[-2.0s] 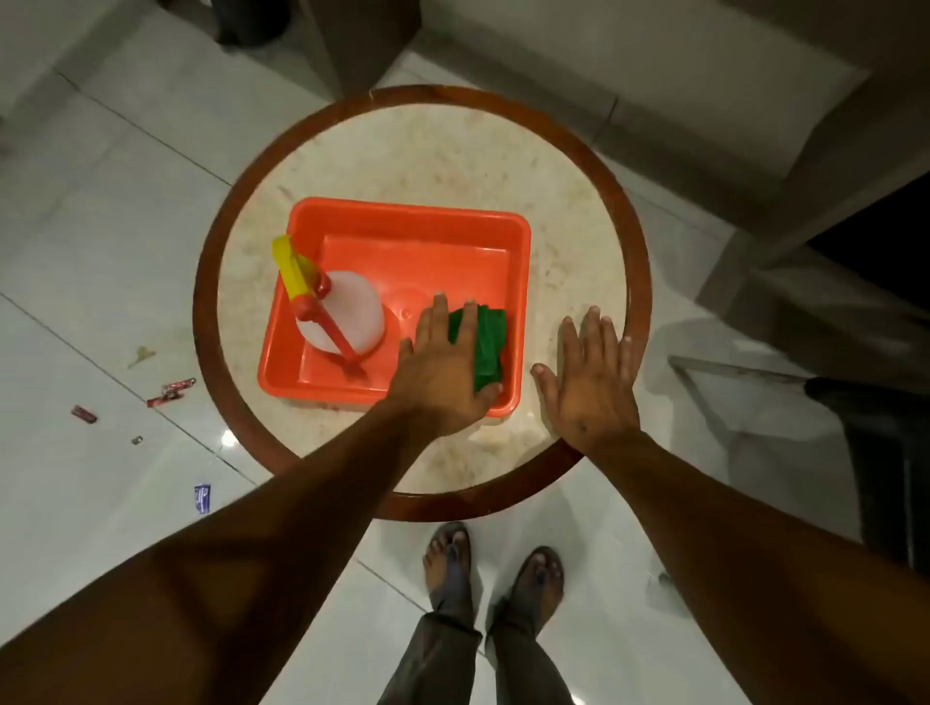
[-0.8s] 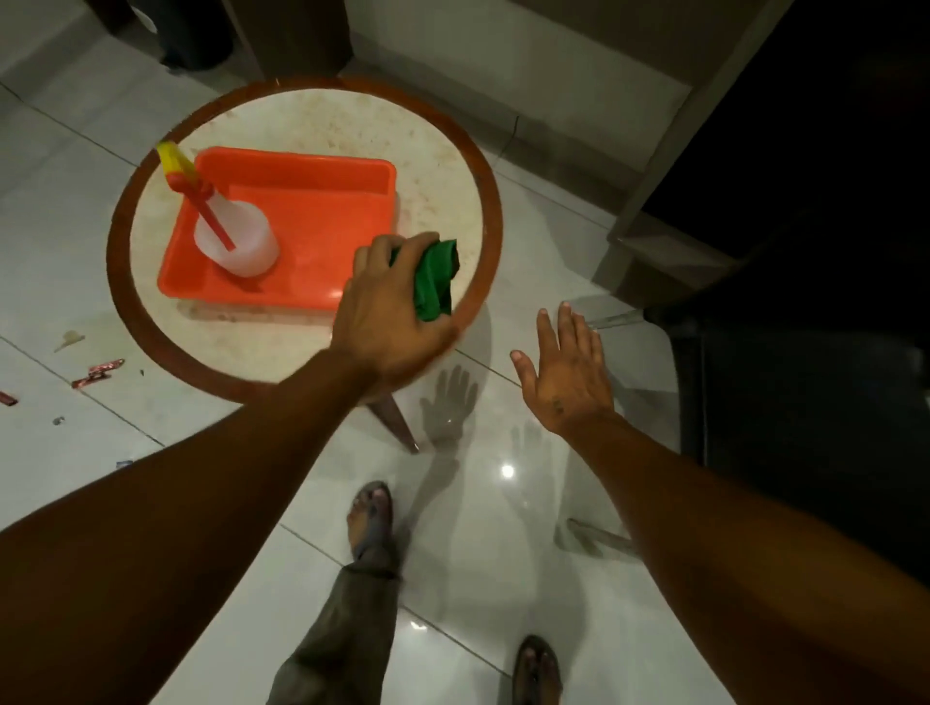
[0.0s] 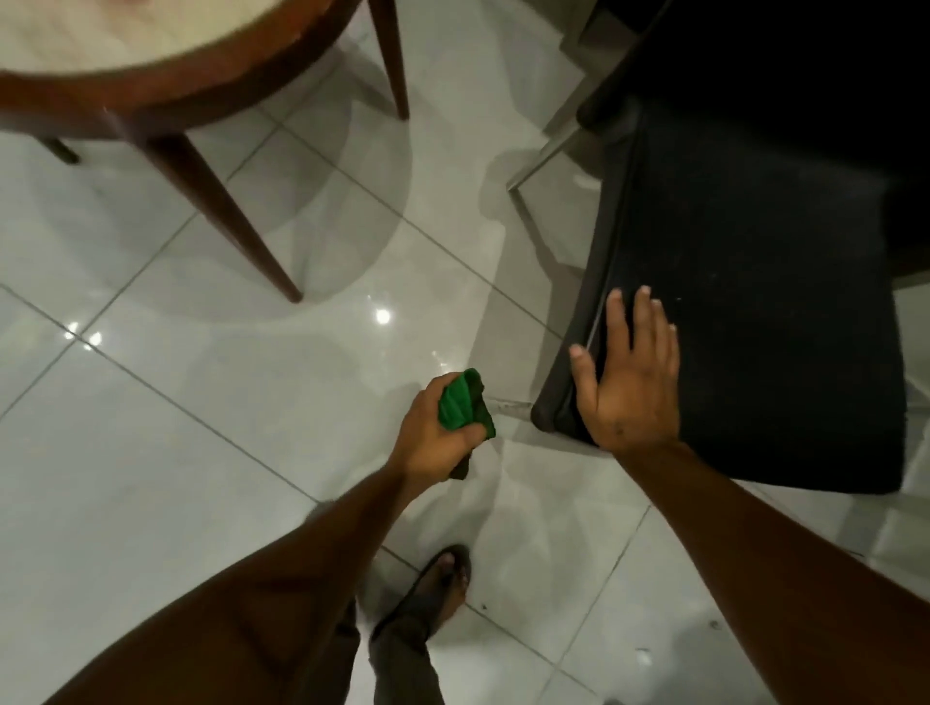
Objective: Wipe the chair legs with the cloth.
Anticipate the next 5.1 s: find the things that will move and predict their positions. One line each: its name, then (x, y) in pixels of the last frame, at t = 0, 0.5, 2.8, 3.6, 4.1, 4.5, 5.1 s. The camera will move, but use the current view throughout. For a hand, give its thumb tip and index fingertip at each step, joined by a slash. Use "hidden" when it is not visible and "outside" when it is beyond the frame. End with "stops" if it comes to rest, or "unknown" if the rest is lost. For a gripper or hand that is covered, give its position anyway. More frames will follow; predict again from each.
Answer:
green cloth: (465, 406) (481, 398) (482, 407) (491, 408) (506, 413) (511, 415) (518, 406)
left hand: (485, 432)/(469, 383) (493, 383)/(491, 393) (487, 384)/(489, 391) (499, 397)/(504, 411) (516, 383)/(502, 393) (513, 392)/(504, 385) (531, 382)/(524, 372)

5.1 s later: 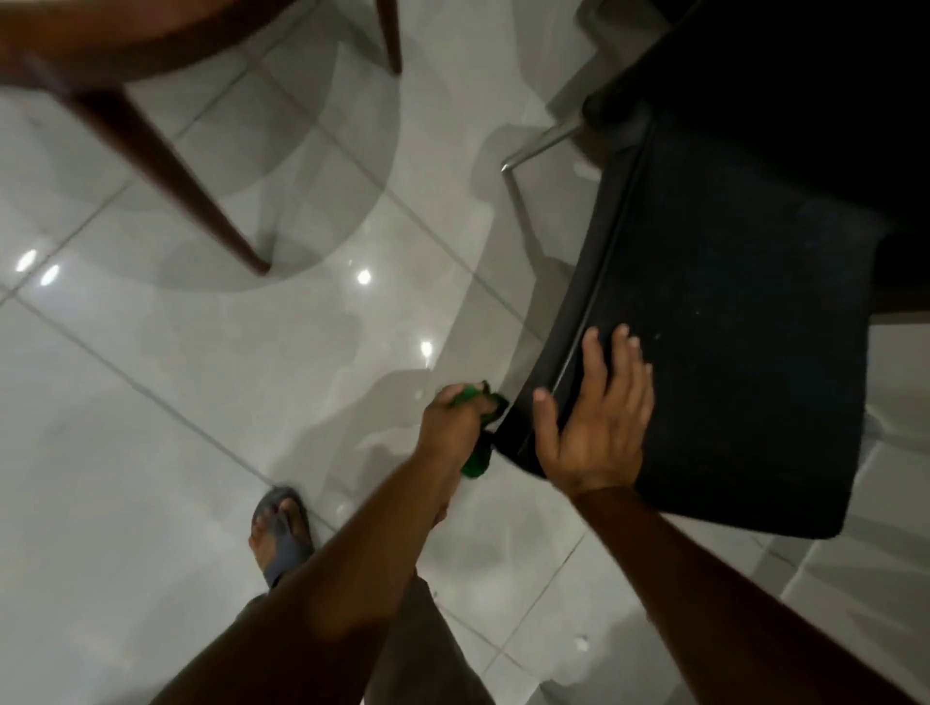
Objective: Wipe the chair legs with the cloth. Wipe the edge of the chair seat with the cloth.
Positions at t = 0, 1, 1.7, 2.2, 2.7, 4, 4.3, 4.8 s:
green cloth: (481, 427) (487, 191) (540, 141) (575, 115) (562, 129) (532, 148) (581, 126) (560, 138)
left hand: (497, 404)/(492, 392) (496, 167)/(486, 155) (546, 101)/(557, 138) (595, 79)/(608, 80) (560, 101)/(565, 109) (537, 126)/(545, 147) (579, 103)/(589, 91) (569, 121)/(568, 136)
right hand: (546, 382)/(595, 333) (605, 158)/(656, 134) (616, 166)/(656, 142) (611, 157)/(656, 139) (605, 174)/(659, 146) (602, 170)/(655, 143) (605, 165)/(655, 142) (610, 168)/(656, 137)

